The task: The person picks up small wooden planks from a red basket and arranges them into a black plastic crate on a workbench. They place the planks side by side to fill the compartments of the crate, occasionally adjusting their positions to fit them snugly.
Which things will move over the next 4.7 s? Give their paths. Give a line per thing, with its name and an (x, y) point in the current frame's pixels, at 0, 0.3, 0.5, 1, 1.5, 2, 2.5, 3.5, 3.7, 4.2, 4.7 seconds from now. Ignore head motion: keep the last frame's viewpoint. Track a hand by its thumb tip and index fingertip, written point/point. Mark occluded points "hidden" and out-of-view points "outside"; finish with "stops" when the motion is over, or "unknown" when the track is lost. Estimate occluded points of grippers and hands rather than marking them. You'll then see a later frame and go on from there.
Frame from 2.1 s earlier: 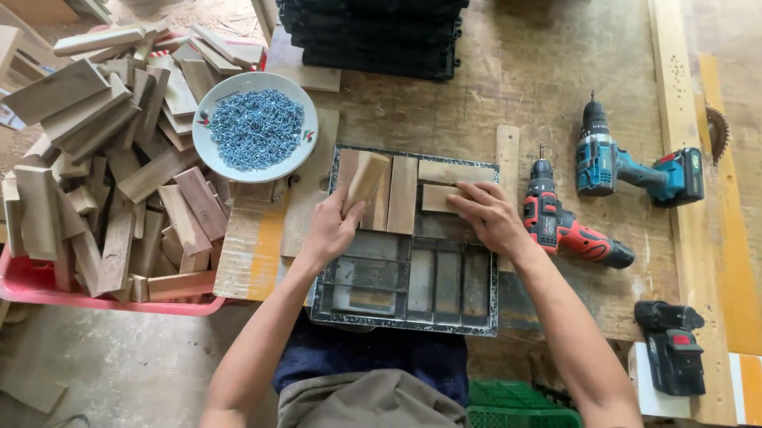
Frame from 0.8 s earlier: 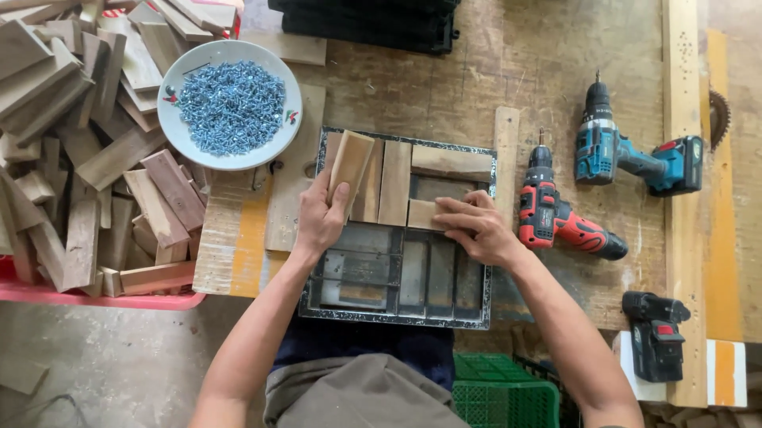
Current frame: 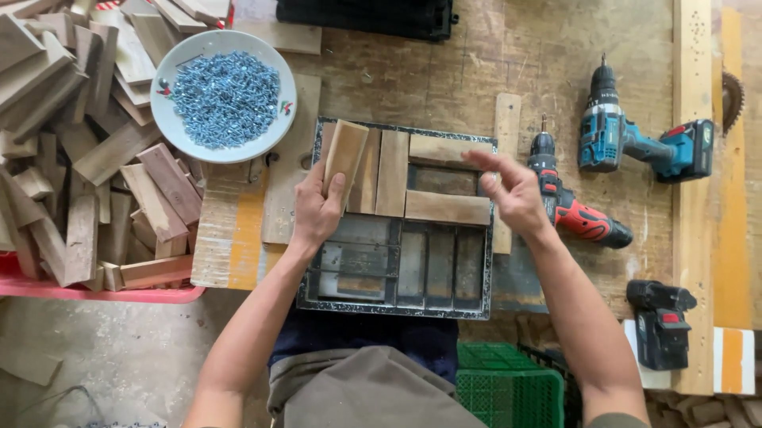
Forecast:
light brown wooden plank: (448, 208) (448, 208) (443, 207) (444, 206) (445, 208) (429, 239) (412, 260) (414, 262) (409, 260) (356, 230) (353, 229)
left hand: (339, 174)/(343, 159) (341, 173)/(346, 162) (348, 175)/(348, 157) (348, 175)/(350, 168) (349, 175)/(350, 169) (344, 177)/(346, 168) (343, 178)/(346, 166) (347, 172)/(350, 162) (342, 172)/(344, 168) (338, 148)/(343, 155) (341, 146)/(345, 156)
right hand: (477, 175)/(468, 152) (457, 172)/(452, 162) (439, 181)/(434, 170) (417, 217)/(421, 190) (417, 223)/(422, 193) (414, 203)/(426, 180) (398, 228)/(403, 216) (400, 249)/(414, 214) (393, 256)/(419, 214) (346, 241)/(328, 230) (350, 231)/(332, 211)

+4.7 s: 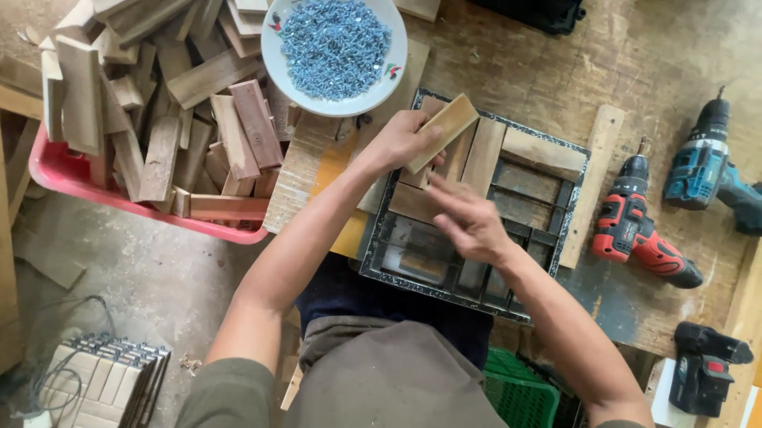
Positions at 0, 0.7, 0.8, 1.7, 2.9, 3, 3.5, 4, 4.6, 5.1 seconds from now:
pale yellowish wooden plank: (441, 133) (440, 133) (456, 143) (458, 231) (422, 240) stops
left hand: (445, 128)/(441, 139) (437, 130)/(438, 138) (449, 146)/(450, 149) (409, 200)/(420, 177) (383, 256)/(400, 212) (385, 255)/(400, 213) (365, 263)/(387, 167) (351, 209)/(351, 154) (232, 146)/(204, 126) (229, 92)/(206, 68)
right hand: (432, 215)/(421, 191) (493, 159)/(502, 137) (500, 159)/(503, 140) (464, 232)/(450, 204) (433, 272)/(434, 248) (427, 279)/(434, 249) (396, 268)/(386, 230) (416, 177)/(405, 139) (305, 165)/(304, 138) (235, 113)/(231, 95)

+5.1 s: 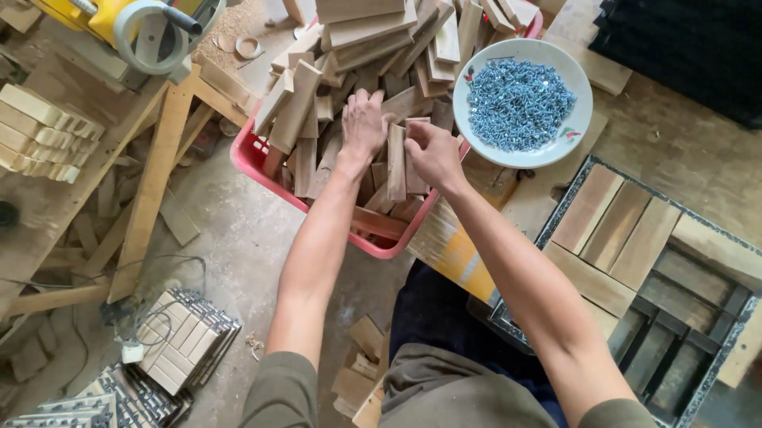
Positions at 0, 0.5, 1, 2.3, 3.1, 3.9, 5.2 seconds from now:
grayish tan wooden plank: (394, 107) (426, 134) (642, 284) (539, 335) stops
left hand: (393, 119)/(382, 96) (417, 182)/(416, 163) (502, 237)/(500, 208) (526, 375)/(549, 287) (550, 386)/(580, 288) (546, 375)/(581, 288) (367, 160)/(352, 139)
right hand: (405, 141)/(405, 124) (447, 128)/(410, 121) (649, 294)/(677, 241) (603, 379)/(653, 332) (557, 330)/(611, 287) (616, 256)/(678, 211) (391, 167)/(389, 148)

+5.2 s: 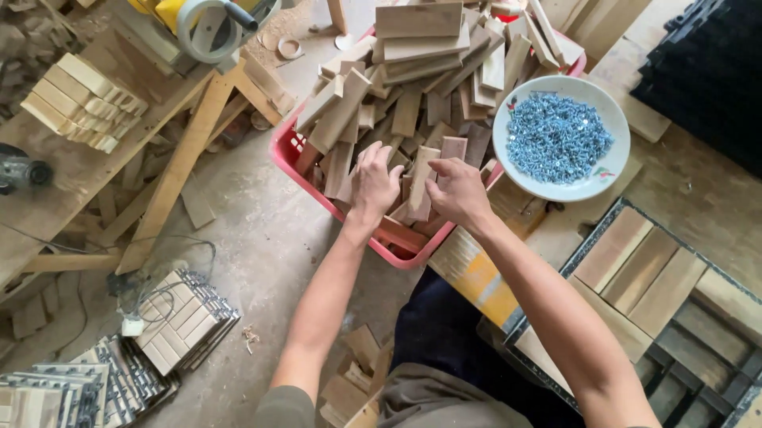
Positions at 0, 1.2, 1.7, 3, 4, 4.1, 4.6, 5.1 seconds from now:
pale beige wooden plank: (418, 20) (412, 10) (490, 143) (727, 335) (735, 338) (736, 341) (717, 365) (743, 359)
tan wooden plank: (425, 46) (416, 33) (445, 147) (634, 298) (636, 300) (636, 301) (632, 299) (640, 296)
left hand: (403, 171)/(391, 149) (409, 56)/(418, 30) (482, 133)/(464, 128) (681, 299)/(653, 278) (680, 303)/(658, 282) (683, 304)/(658, 280) (678, 300)/(652, 275) (684, 300)/(659, 278)
right hand: (427, 181)/(428, 162) (453, 162)/(450, 142) (483, 146)/(470, 130) (702, 342)/(711, 328) (718, 342)/(716, 331) (716, 344)/(715, 334) (699, 370)/(709, 353) (720, 371)/(743, 353)

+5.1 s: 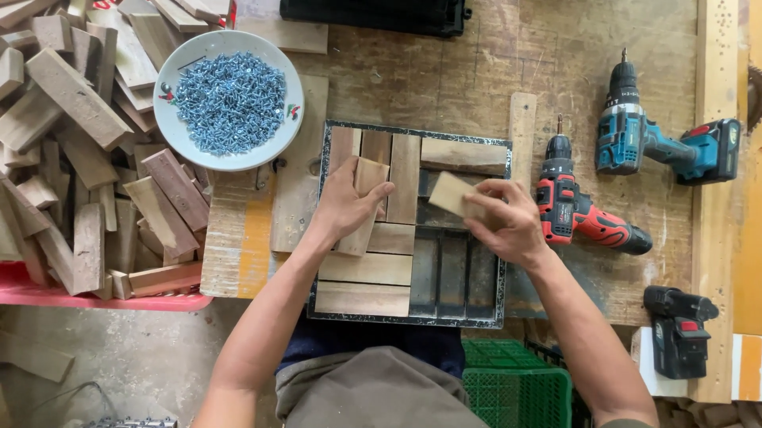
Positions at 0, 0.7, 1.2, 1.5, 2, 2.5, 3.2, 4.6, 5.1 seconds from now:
pale beige wooden plank: (468, 201) (427, 260) (428, 266) (426, 271) (427, 270) (426, 271) (425, 270) (426, 276) (426, 276)
right hand: (465, 219)/(467, 196) (419, 236)/(436, 201) (411, 245)/(436, 215) (412, 247)/(429, 220) (408, 251)/(430, 223) (442, 209)/(447, 198) (399, 259)/(431, 221) (387, 195)/(403, 167) (383, 272)/(394, 237)

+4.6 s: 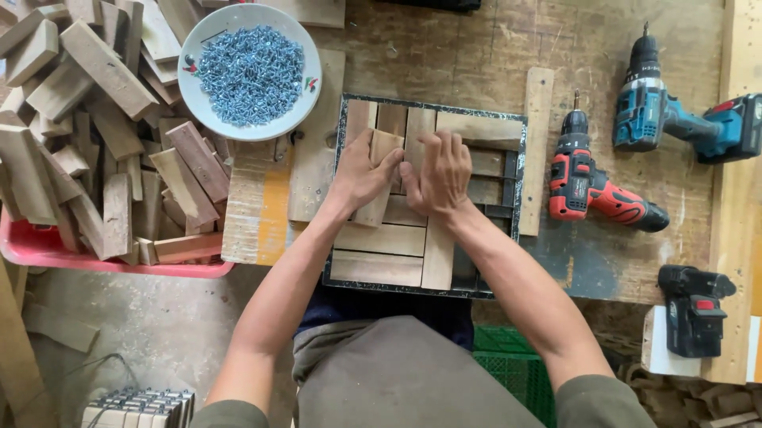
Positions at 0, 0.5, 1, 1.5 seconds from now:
tan wooden plank: (379, 178) (380, 177) (379, 178) (475, 181)
left hand: (405, 149)/(386, 149) (408, 151)/(394, 150) (403, 149)/(391, 151) (428, 187)/(412, 134)
right hand: (403, 164)/(420, 137) (399, 238)/(409, 203) (421, 213)/(421, 195) (479, 174)/(468, 172)

